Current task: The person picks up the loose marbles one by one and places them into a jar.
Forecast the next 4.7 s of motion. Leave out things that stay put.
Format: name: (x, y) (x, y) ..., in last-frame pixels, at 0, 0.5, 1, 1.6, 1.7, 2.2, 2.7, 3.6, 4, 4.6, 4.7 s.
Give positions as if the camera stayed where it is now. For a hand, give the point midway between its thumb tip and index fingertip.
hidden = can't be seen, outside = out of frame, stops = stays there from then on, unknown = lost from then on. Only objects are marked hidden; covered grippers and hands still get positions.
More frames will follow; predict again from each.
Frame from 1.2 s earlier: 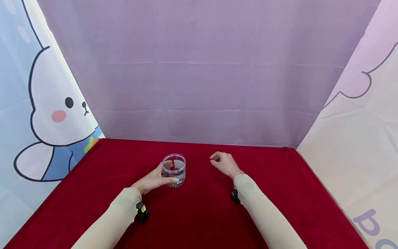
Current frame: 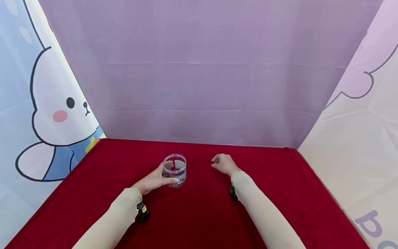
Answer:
small glass marble: hidden hidden hidden (213, 164) (213, 164) (213, 163) (211, 160) (202, 158) (197, 157) (189, 157) (187, 158)
right hand: (211, 165) (210, 165) (211, 165) (212, 166) (212, 166) (211, 164) (210, 162) (199, 159) (195, 159) (187, 159) (185, 160)

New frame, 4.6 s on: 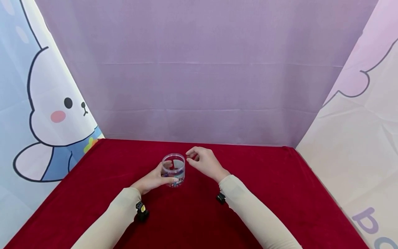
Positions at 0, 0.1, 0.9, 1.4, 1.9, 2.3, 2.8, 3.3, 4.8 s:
small glass marble: (187, 156) (185, 157) (176, 163) hidden hidden hidden hidden hidden hidden
right hand: (185, 159) (184, 159) (175, 164) (174, 165) (176, 165) (178, 165) (183, 165) (188, 167) (204, 175)

